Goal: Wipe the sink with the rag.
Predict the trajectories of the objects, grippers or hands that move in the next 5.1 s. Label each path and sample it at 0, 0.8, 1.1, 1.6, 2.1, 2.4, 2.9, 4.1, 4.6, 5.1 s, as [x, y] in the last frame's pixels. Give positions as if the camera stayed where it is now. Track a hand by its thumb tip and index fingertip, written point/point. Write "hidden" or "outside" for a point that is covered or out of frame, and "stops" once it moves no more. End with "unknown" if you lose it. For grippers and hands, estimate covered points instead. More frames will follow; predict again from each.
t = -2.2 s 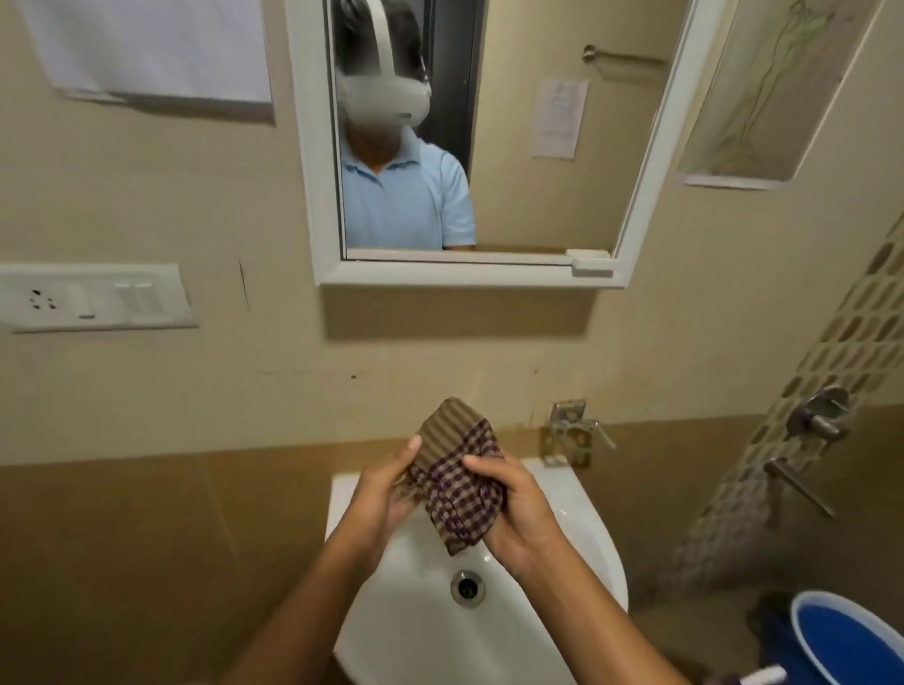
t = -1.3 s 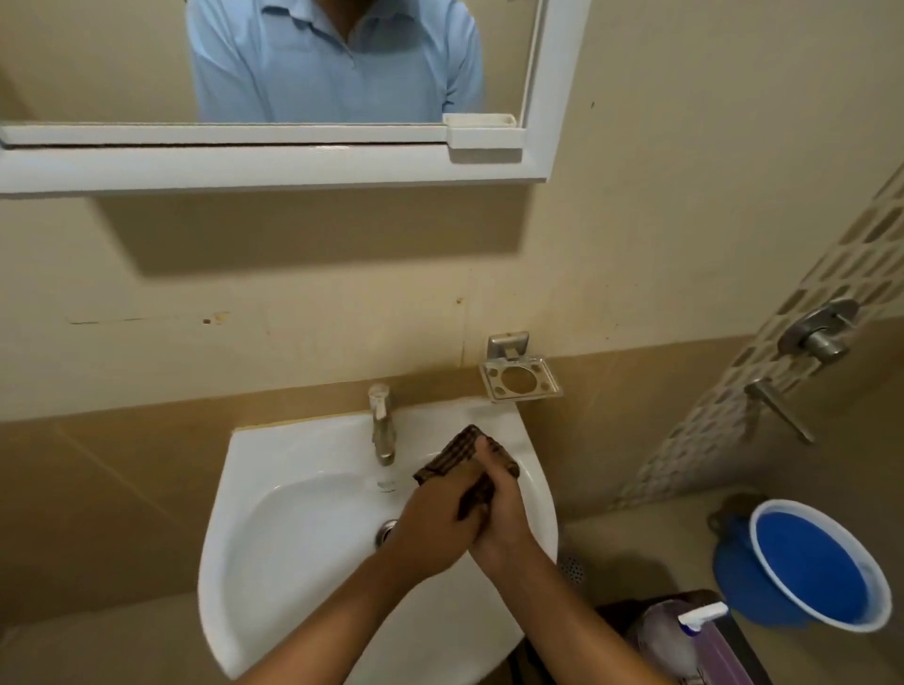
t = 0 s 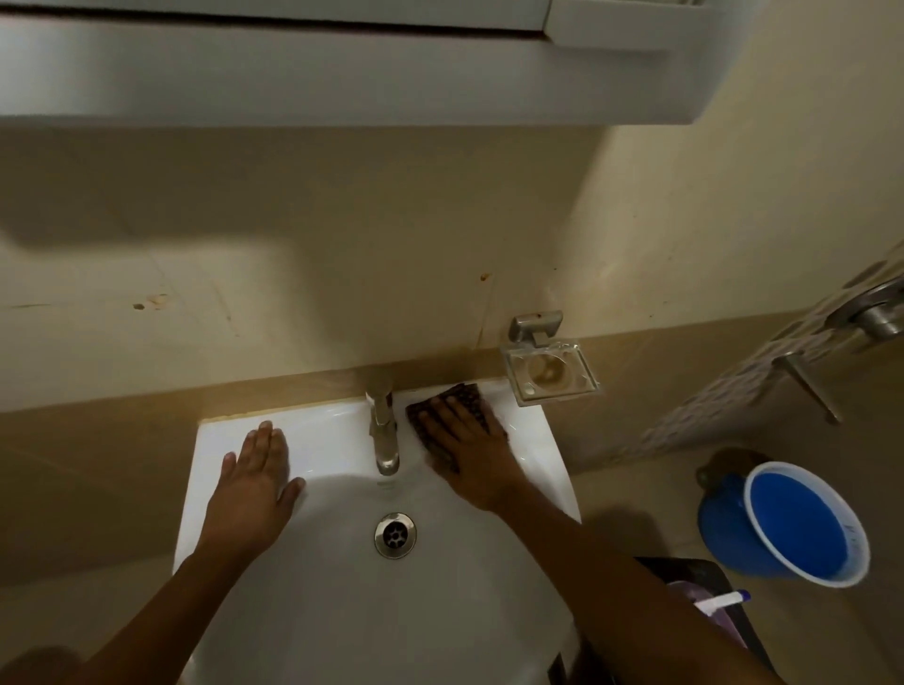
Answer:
dark purple checkered rag: [449, 417] [432, 454] [345, 460] [271, 482] [245, 448] [196, 534] [196, 650] outside outside [542, 494]
left hand: [299, 475]/[274, 429] [228, 498]/[228, 459] [219, 498]/[228, 453] [201, 503]/[207, 459] [175, 521]/[183, 476] [126, 547]/[152, 520] [166, 555]/[189, 516] [187, 684]/[183, 672] outside/[186, 640] [227, 660]/[189, 603]
right hand: [432, 451]/[428, 413] [386, 486]/[397, 444] [304, 501]/[323, 451] [220, 523]/[241, 465] [189, 474]/[216, 426] [154, 596]/[149, 540] outside/[149, 657] outside outside [529, 536]/[519, 488]

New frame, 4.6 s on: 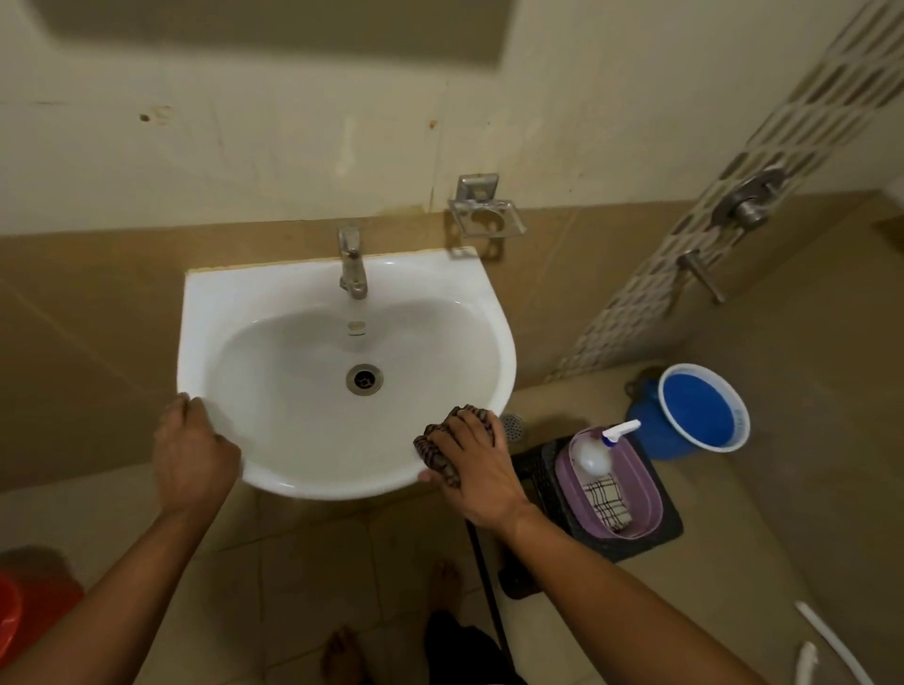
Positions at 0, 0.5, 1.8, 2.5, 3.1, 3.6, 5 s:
dark purple checkered rag: [451, 439] [483, 328] [385, 317] [254, 384] [421, 347] [371, 410] [359, 431]
left hand: [208, 453]/[195, 418] [234, 421]/[195, 393] [187, 395]/[187, 350] [197, 397]/[186, 349] [188, 401]/[186, 350] [187, 400]/[183, 347] [294, 376]/[301, 380]
right hand: [424, 465]/[431, 441] [472, 352]/[466, 330] [370, 291]/[392, 315] [223, 409]/[250, 375] [419, 375]/[414, 353] [344, 435]/[358, 404] [352, 390]/[338, 422]

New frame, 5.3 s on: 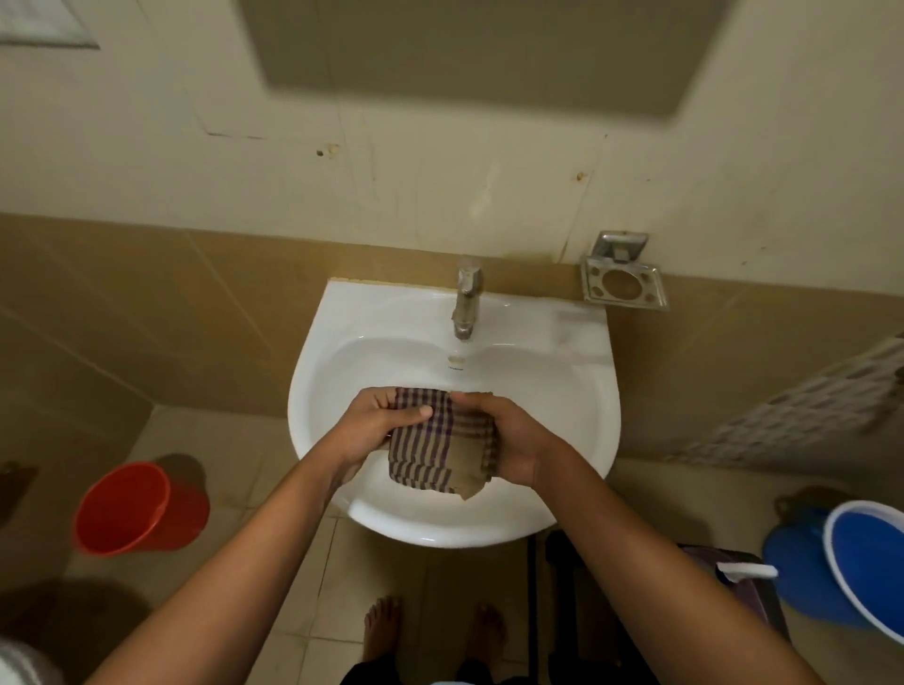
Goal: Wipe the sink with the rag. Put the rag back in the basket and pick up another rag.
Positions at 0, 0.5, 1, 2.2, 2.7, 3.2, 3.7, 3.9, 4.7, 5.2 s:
dark purple checkered rag: [441, 442] [441, 416] [555, 491] outside [735, 640] [703, 626] [711, 618] [715, 625] [724, 645] [723, 674]
cream plaid rag: [706, 652] [706, 652] [706, 652] [706, 652] [706, 652] [703, 627] [698, 647] [699, 654] outside outside
left hand: [431, 408]/[436, 403] [452, 392]/[462, 388] [582, 459]/[583, 463] [788, 681]/[799, 681] [714, 630]/[731, 629] [692, 622]/[703, 618] [701, 616]/[706, 612] [704, 623]/[714, 620] [716, 641]/[716, 636] [717, 667]/[720, 658]
right hand: [447, 397]/[427, 410] [477, 414]/[502, 396] [545, 484]/[573, 477] [798, 680]/[801, 665] [752, 663]/[750, 660] [726, 630]/[730, 628] [729, 651]/[732, 657] [733, 649]/[745, 654] outside outside

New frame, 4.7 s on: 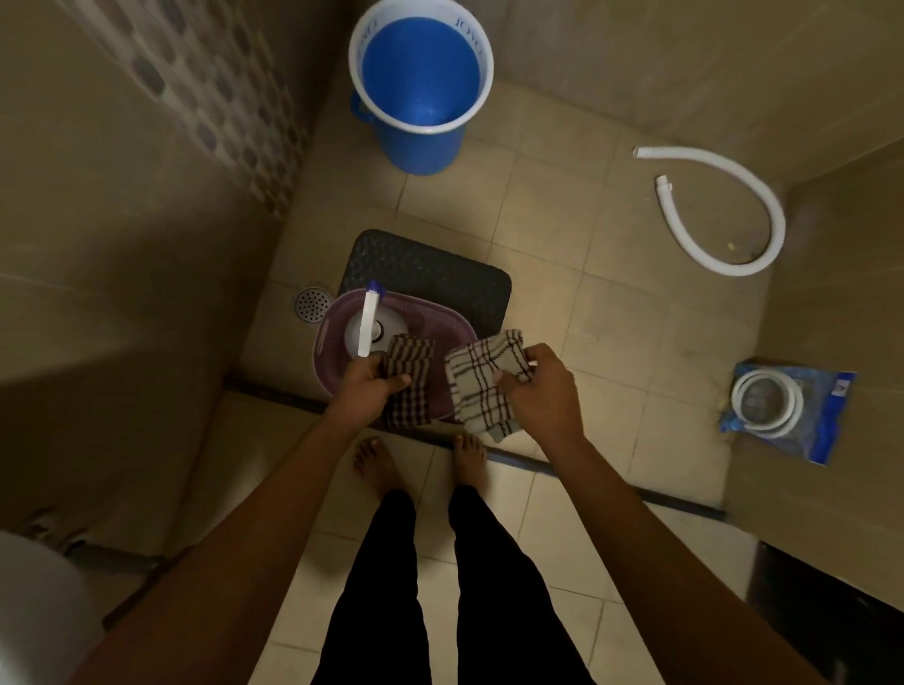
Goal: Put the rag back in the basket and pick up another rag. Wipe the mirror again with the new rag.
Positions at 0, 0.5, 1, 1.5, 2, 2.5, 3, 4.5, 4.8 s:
dark purple checkered rag: [407, 379] [443, 360] [434, 360] [438, 352] [419, 408] [366, 564] hidden hidden hidden
cream plaid rag: [487, 384] [503, 408] [499, 408] [491, 402] [419, 395] [106, 632] hidden hidden hidden
left hand: [404, 380]/[404, 367] [438, 360]/[435, 342] [429, 362]/[426, 339] [434, 359]/[423, 351] [357, 360]/[408, 350] outside/[45, 617] unknown
right hand: [501, 370]/[516, 355] [521, 391]/[537, 375] [516, 392]/[532, 376] [510, 389]/[523, 374] [440, 390]/[440, 351] outside/[64, 625] unknown

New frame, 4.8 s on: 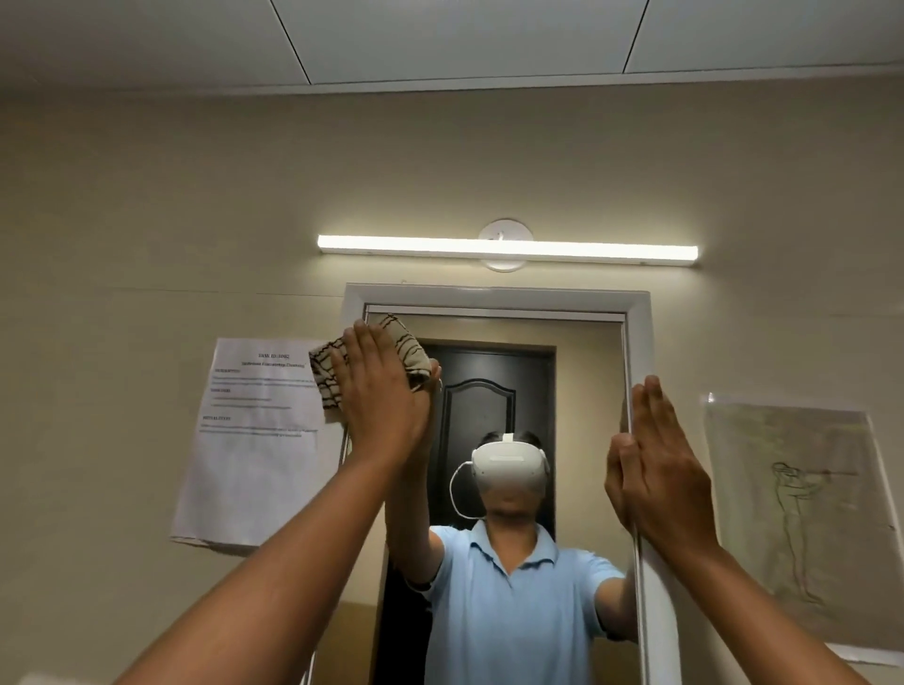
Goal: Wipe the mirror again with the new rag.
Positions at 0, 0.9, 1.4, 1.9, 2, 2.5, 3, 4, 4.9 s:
cream plaid rag: [370, 362] [580, 350] [471, 364] [388, 410] [398, 437] [515, 374] [588, 449] [582, 498] [386, 427]
left hand: [427, 366]/[373, 320] [635, 385]/[619, 313] [509, 403]/[508, 337] [444, 434]/[408, 373] [458, 460]/[416, 397] [572, 410]/[540, 335] [636, 502]/[626, 429] [614, 558]/[623, 483] [428, 462]/[407, 397]
right hand: [625, 438]/[640, 384] [653, 440]/[645, 387] [651, 444]/[647, 392] [657, 452]/[647, 401] [664, 460]/[649, 405] [665, 475]/[649, 414] [675, 493]/[656, 432] [668, 500]/[662, 451] [651, 523]/[655, 455]

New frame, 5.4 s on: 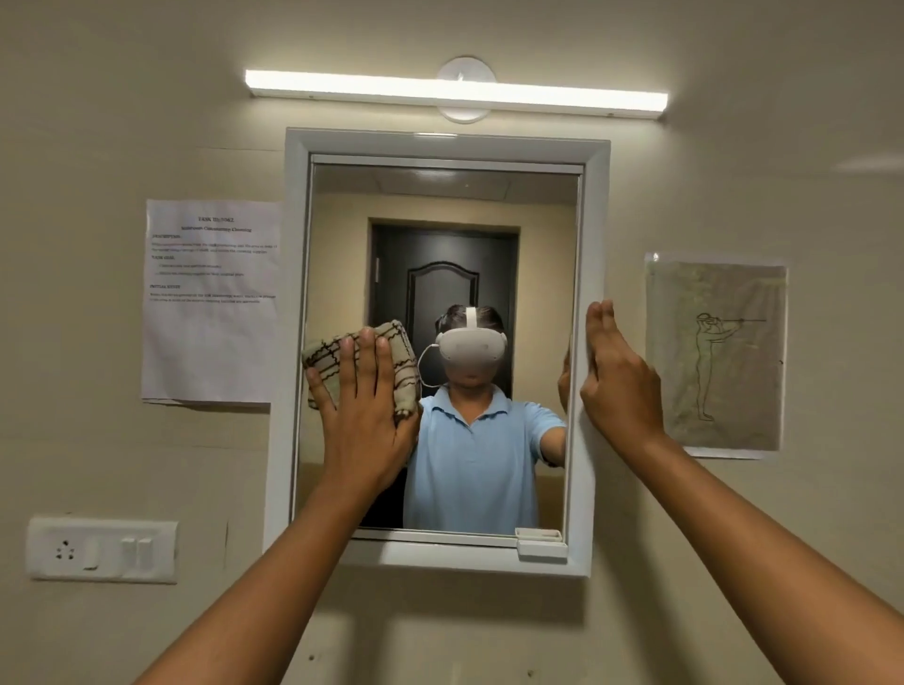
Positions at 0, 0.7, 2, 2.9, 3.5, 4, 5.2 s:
cream plaid rag: [362, 370] [523, 464] [339, 437] [523, 493] [487, 489] [324, 481] outside
left hand: [415, 400]/[377, 341] [555, 507]/[559, 441] [390, 469]/[358, 407] [559, 533]/[552, 468] [515, 529]/[511, 468] [358, 513]/[348, 455] [568, 679]/[591, 619]
right hand: [599, 368]/[594, 302] [609, 383]/[594, 322] [596, 407]/[591, 340] [592, 403]/[586, 356] [595, 420]/[587, 365] [589, 444]/[586, 389] [604, 503]/[579, 437]

